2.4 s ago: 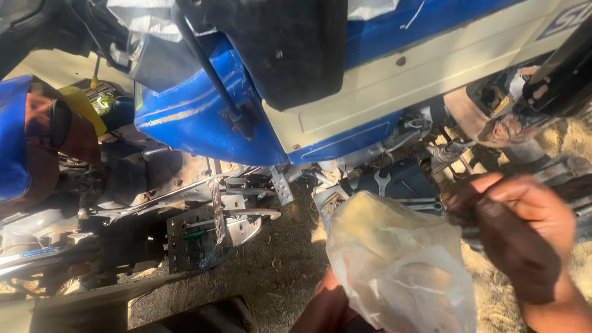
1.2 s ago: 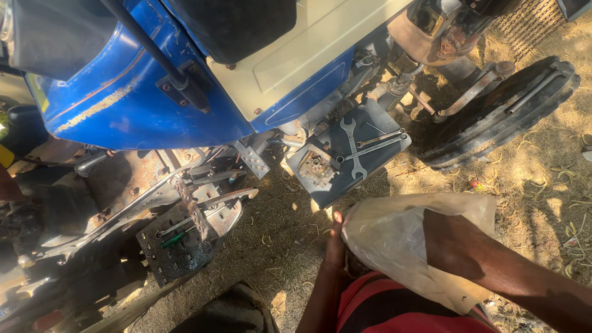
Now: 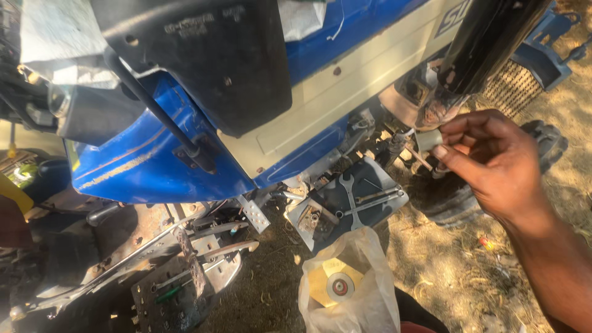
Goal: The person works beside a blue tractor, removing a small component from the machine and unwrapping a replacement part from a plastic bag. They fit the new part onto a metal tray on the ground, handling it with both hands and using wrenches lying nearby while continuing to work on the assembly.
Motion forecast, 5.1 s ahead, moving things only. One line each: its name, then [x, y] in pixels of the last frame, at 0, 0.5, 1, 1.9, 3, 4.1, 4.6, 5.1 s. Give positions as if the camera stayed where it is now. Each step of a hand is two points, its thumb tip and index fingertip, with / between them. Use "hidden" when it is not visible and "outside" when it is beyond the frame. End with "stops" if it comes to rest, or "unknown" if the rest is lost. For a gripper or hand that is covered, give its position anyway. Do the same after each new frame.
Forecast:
translucent plastic bag: [350, 285] [329, 242] [388, 256] [413, 301] [244, 332] [133, 229] [122, 215] [122, 215]
small pale plastic cap: [428, 140] outside hidden hidden hidden hidden hidden hidden
new silver and maroon hydraulic pump: [340, 289] [335, 256] [367, 254] [379, 305] [409, 275] [392, 298] [378, 295] [375, 266]
yellow paper gasket: [337, 282] [330, 255] [366, 249] hidden hidden hidden hidden hidden
dirty dark rag: hidden hidden hidden outside outside hidden hidden [300, 327]
left hand: [324, 260]/[356, 255] [312, 220]/[336, 210] [326, 247]/[348, 233] [342, 286]/[339, 280] outside [148, 249]/[148, 254] [148, 252]/[128, 235] [303, 289]/[295, 269]
right hand: [442, 150]/[447, 129] outside unknown

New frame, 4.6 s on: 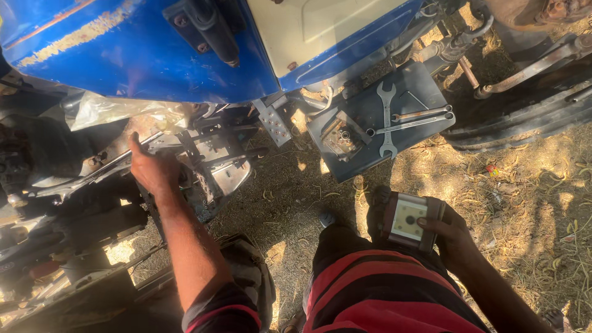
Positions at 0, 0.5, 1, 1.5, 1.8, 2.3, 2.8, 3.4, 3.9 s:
new silver and maroon hydraulic pump: [413, 221] [416, 192] [424, 166] [425, 159] [419, 169] [414, 167] [409, 176] [408, 172] [413, 164]
yellow paper gasket: hidden hidden hidden [443, 142] [449, 149] outside hidden hidden hidden
pair of slim ring wrenches: [416, 120] [416, 120] [416, 120] [416, 120] [416, 120] [416, 120] [416, 120] [399, 114] [409, 121]
dirty dark rag: hidden [330, 242] [404, 212] [421, 202] [422, 207] [419, 211] [415, 216] [413, 212] [416, 204]
left hand: [158, 149]/[131, 127] [337, 208]/[327, 185] [413, 177]/[389, 164] [407, 169]/[396, 162] [406, 178]/[403, 170] [396, 170]/[397, 163] [392, 187]/[390, 178] [392, 180]/[393, 178] [397, 172]/[400, 168]
right hand: [423, 222]/[418, 205] [427, 192]/[418, 174] [443, 156]/[425, 134] [450, 109]/[427, 122] [452, 128]/[439, 132] outside outside [445, 92]/[446, 87] [459, 103]/[462, 88]

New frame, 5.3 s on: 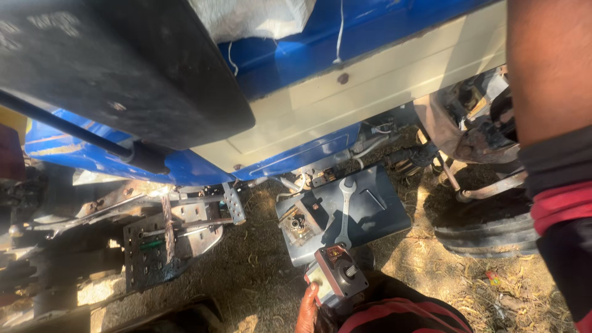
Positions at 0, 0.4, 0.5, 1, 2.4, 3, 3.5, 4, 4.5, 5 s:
new silver and maroon hydraulic pump: [335, 275] [332, 276] [329, 273] [331, 275] [350, 251] [358, 220] [366, 220] [367, 220] [360, 210] [354, 205]
dirty dark rag: [327, 319] [322, 323] [319, 321] [316, 321] [339, 293] [355, 261] [358, 266] [361, 268] [352, 254] [348, 249]
left hand: [312, 274]/[326, 268] [307, 284]/[323, 280] [306, 282]/[321, 278] [308, 281]/[319, 281] [336, 255]/[338, 248] [354, 223]/[343, 216] [345, 221]/[361, 223] [370, 239]/[356, 222] [357, 215]/[346, 218] [350, 206]/[340, 214]
right hand: [441, 18]/outside [397, 86]/[414, 62] [349, 188]/[356, 176] [342, 238]/[342, 226] unknown

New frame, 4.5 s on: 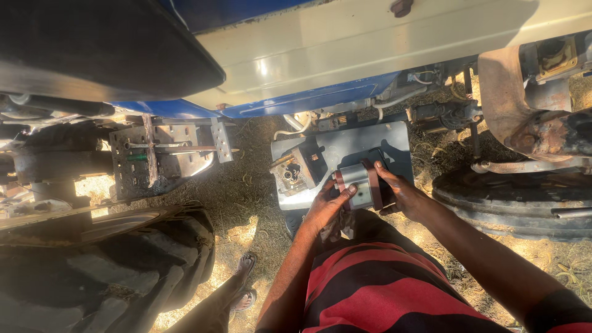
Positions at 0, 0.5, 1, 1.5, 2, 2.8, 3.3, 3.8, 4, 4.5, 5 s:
new silver and maroon hydraulic pump: [359, 186] [354, 177] [351, 180] [324, 194] [324, 194] [322, 190] stops
dirty dark rag: [338, 225] [335, 219] [337, 231] [316, 262] [332, 280] [307, 229] [307, 230] [306, 229] [304, 229] [304, 231] [306, 237]
left hand: [354, 189]/[342, 182] [349, 178]/[337, 176] [346, 189]/[333, 187] [315, 239]/[310, 215] [277, 205]/[263, 156] [279, 216]/[277, 171] [278, 214]/[276, 166] [278, 214]/[278, 166] [278, 213]/[279, 169] [281, 217]/[279, 170] [279, 218]/[273, 171]
right hand: [376, 160]/[362, 183] [358, 172]/[362, 182] [358, 178]/[369, 188] [322, 246]/[327, 227] [338, 274]/[345, 264] [305, 204]/[347, 192] [305, 206]/[346, 192] [306, 205]/[345, 189] [304, 204]/[345, 189] [304, 204]/[346, 190] [300, 208]/[343, 190]

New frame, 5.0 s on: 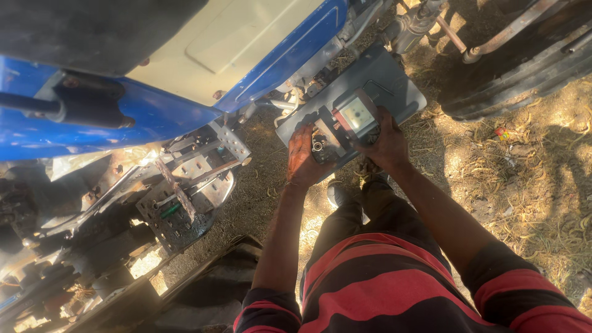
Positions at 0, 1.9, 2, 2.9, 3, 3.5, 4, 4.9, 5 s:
left hand: [335, 162]/[308, 120] [316, 154]/[317, 145] [316, 152]/[315, 145] [312, 153]/[307, 147] [309, 154]/[307, 146] [311, 154]/[308, 147] [309, 155]/[307, 147] [310, 150]/[314, 133] [311, 144]/[316, 131]

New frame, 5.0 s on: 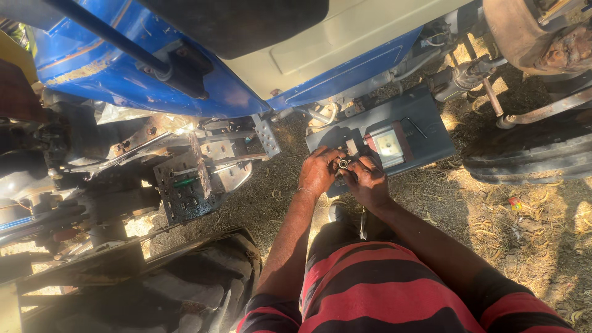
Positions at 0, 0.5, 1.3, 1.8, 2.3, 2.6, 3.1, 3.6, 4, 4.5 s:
left hand: [335, 164]/[342, 153] [323, 167]/[326, 152] [328, 169]/[325, 157] [332, 168]/[331, 162] stops
right hand: [345, 169]/[349, 167] [335, 173]/[343, 165] [336, 168]/[337, 155] [341, 168]/[340, 157] stops

